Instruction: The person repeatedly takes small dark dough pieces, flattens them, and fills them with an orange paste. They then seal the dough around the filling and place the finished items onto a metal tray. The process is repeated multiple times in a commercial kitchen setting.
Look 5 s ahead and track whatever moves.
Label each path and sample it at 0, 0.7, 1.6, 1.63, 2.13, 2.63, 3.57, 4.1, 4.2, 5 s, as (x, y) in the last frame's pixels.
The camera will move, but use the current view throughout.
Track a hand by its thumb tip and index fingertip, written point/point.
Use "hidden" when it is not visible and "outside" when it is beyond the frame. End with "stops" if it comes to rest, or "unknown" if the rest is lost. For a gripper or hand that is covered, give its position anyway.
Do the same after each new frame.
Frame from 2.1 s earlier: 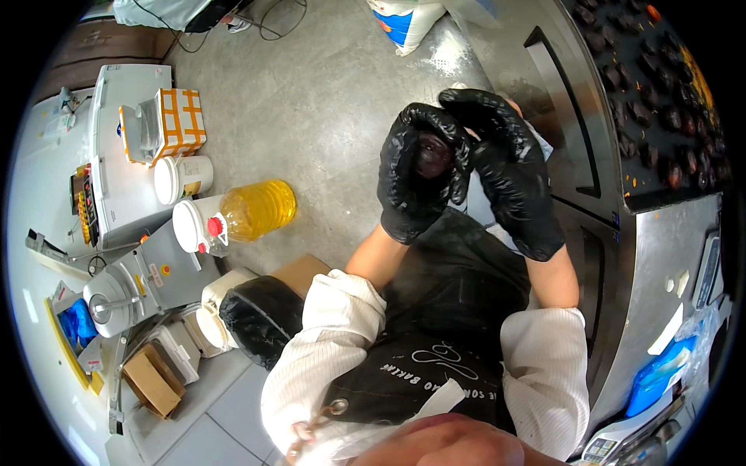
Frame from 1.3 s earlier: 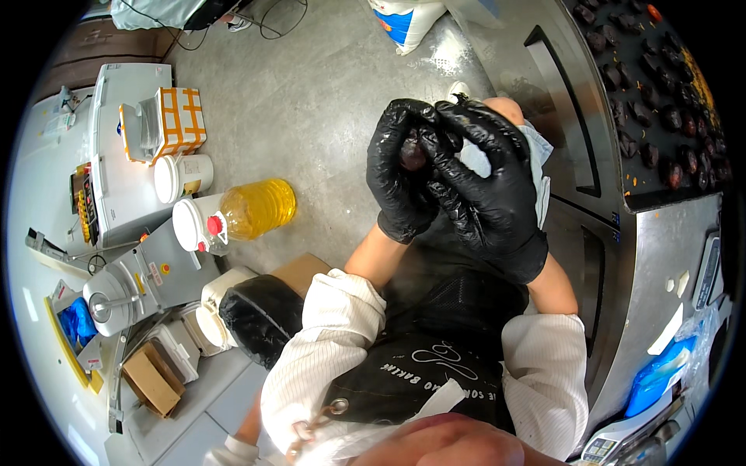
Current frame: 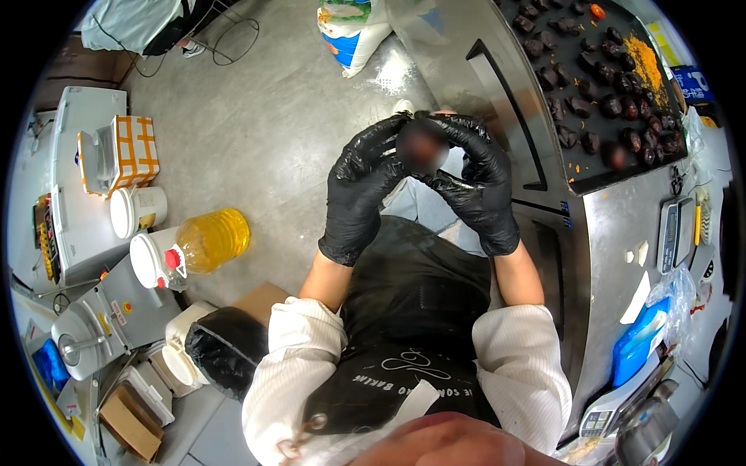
dark round filled dough ball: (422, 147) (419, 157) (470, 164) (472, 166) (617, 288) (671, 215) (653, 161) hidden hidden hidden
left hand: (407, 161)/(394, 121) (412, 174)/(402, 136) (388, 156)/(400, 136) (389, 158)/(402, 139) (500, 238)/(509, 238) (529, 247)/(536, 253) (511, 210)/(522, 213) stops
right hand: (416, 175)/(428, 122) (428, 180)/(434, 156) (487, 170)/(459, 139) (495, 168)/(460, 143) (618, 304)/(618, 256) (670, 224)/(668, 204) (656, 166)/(654, 152) (630, 150)/(628, 131) (632, 149)/(630, 125) (635, 159)/(640, 136)

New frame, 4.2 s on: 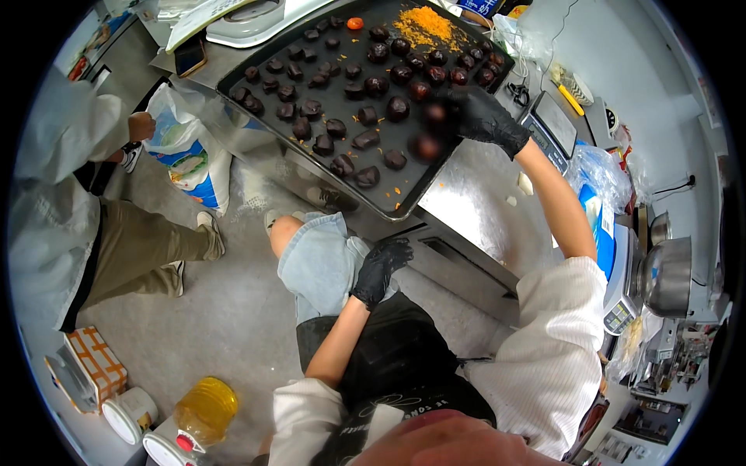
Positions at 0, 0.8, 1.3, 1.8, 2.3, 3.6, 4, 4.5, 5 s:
left hand: (392, 250)/(403, 241) (393, 251)/(404, 243) (389, 248)/(400, 240) (329, 254)/(341, 242) (256, 295)/(262, 281) (257, 300)/(264, 284) (248, 300)/(254, 284) (255, 279)/(262, 264) (242, 287)/(247, 271)
right hand: (446, 117)/(430, 101) (454, 123)/(443, 101) (507, 101)/(505, 81) (477, 115)/(469, 94) (415, 65)/(407, 48) (517, 196)/(514, 187) (543, 178)/(541, 164) (453, 89)/(445, 70) (331, 42)/(329, 38)

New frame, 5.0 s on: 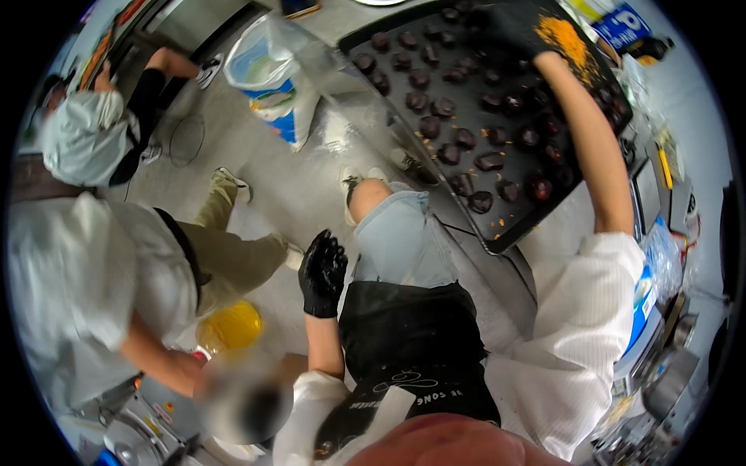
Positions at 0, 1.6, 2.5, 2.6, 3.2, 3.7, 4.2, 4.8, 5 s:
dark dough piece: hidden hidden hidden hidden (318, 260) (328, 264) (322, 257) (321, 250) (317, 242)
left hand: (314, 247)/(324, 232) (276, 273)/(294, 236) (301, 260)/(295, 233) (289, 265)/(292, 241) (315, 267)/(309, 248) (328, 275)/(319, 257) (326, 268)/(307, 248) (320, 259)/(314, 244) (321, 254)/(314, 239)
right hand: (470, 32)/(467, 25) (284, 305)/(260, 269) (286, 305)/(259, 269) (288, 292)/(263, 263) (321, 271)/(305, 256) (329, 278)/(315, 261) (330, 258)/(324, 244) (329, 259)/(321, 243) (330, 245)/(326, 236)

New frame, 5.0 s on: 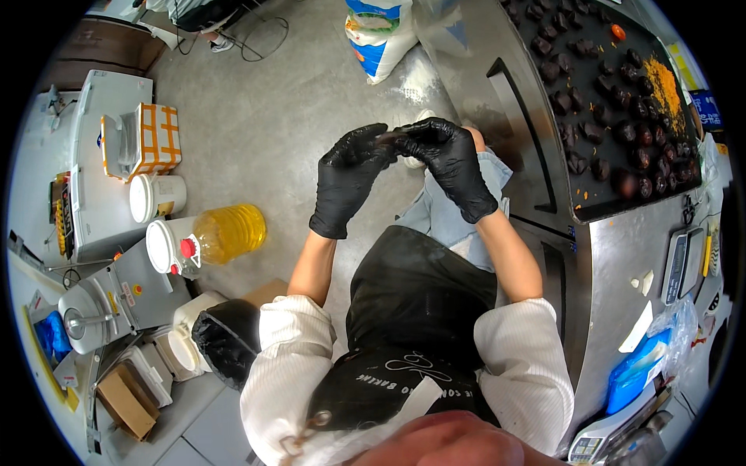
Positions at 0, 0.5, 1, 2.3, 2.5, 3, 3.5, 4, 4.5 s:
dark dough piece: (388, 139) (392, 146) (397, 146) (401, 156) (401, 152) (400, 156) (404, 139) (389, 157) (374, 175)
left hand: (386, 154)/(385, 136) (399, 155)/(388, 126) (399, 160)/(384, 120) (392, 167)/(388, 138) (396, 162)/(388, 133) (395, 171)/(390, 137) (347, 138)/(381, 130) (327, 140)/(381, 114) (319, 134)/(388, 109)
right hand: (402, 145)/(401, 136) (404, 147)/(402, 135) (405, 150)/(402, 140) (412, 148)/(404, 138) (417, 143)/(406, 136) (409, 159)/(400, 147) (420, 147)/(415, 135) (375, 242)/(356, 186) (388, 183)/(393, 152)

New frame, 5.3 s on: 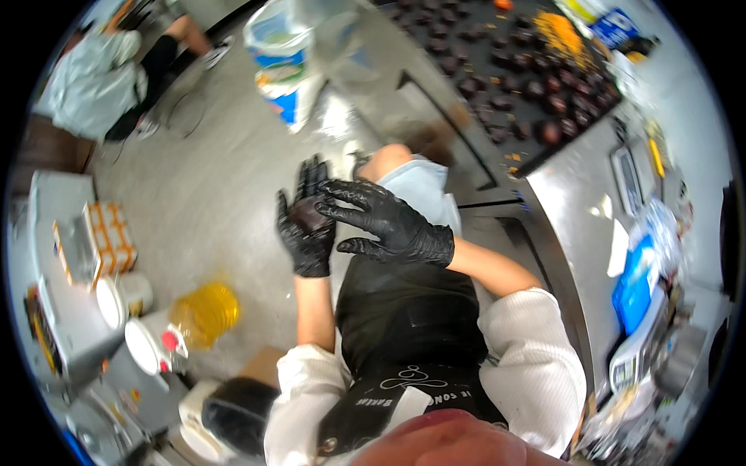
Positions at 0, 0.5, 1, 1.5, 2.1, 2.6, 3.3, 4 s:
dark dough piece: (308, 213) (296, 228) (305, 212) (354, 139) (529, 165) (541, 170) (532, 168) (533, 160)
orange egg yolk ball: (504, 3) (504, 3) (502, 7) (545, 18) (543, 158) (549, 166) (543, 166) (542, 159)
left hand: (280, 192)/(306, 162) (274, 206)/(296, 186) (282, 190)/(301, 173) (332, 102)/(373, 80) (542, 126)/(562, 118) (542, 131)/(559, 124) (520, 104)/(554, 110) (509, 96)/(544, 104)
right hand: (348, 245)/(324, 206) (552, 102)/(551, 81) (501, 12)/(502, 1) (549, 33)/(544, 9) (549, 174)/(558, 148) (554, 185)/(562, 174) (559, 177)/(563, 162) (554, 163)/(582, 124)

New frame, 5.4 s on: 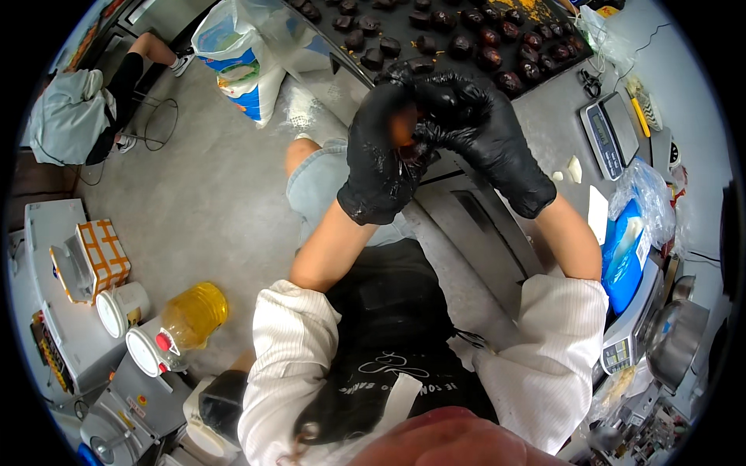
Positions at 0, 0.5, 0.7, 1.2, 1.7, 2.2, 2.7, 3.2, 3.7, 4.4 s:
dark dough piece: (399, 128) (366, 118) (352, 126) (301, 135) (306, 115) (391, 59) (474, 45) (458, 50) (458, 47) (453, 57)
orange egg yolk ball: (403, 126) (369, 110) (355, 118) (305, 131) (311, 109) (393, 54) (475, 40) (459, 48) (462, 45) (454, 52)
pinch of orange shredded floss: hidden hidden hidden hidden outside (552, 3) (470, 42) (461, 44) stops
left hand: (403, 95)/(425, 78) (346, 75)/(363, 70) (342, 80)/(355, 90) (304, 110)/(307, 101) (310, 84)/(315, 79) (394, 32)/(406, 20) (462, 16)/(488, 13) (451, 19)/(470, 17) (470, 29)/(476, 20) (465, 72)/(449, 47)
right hand: (419, 135)/(417, 74) (481, 82)/(479, 45) (538, 46)/(533, 28) (528, 5)/outside outside (555, 4)/(552, 1) (501, 54)/(493, 33) (485, 65)/(480, 40) (478, 63)/(473, 29) (481, 59)/(476, 23)

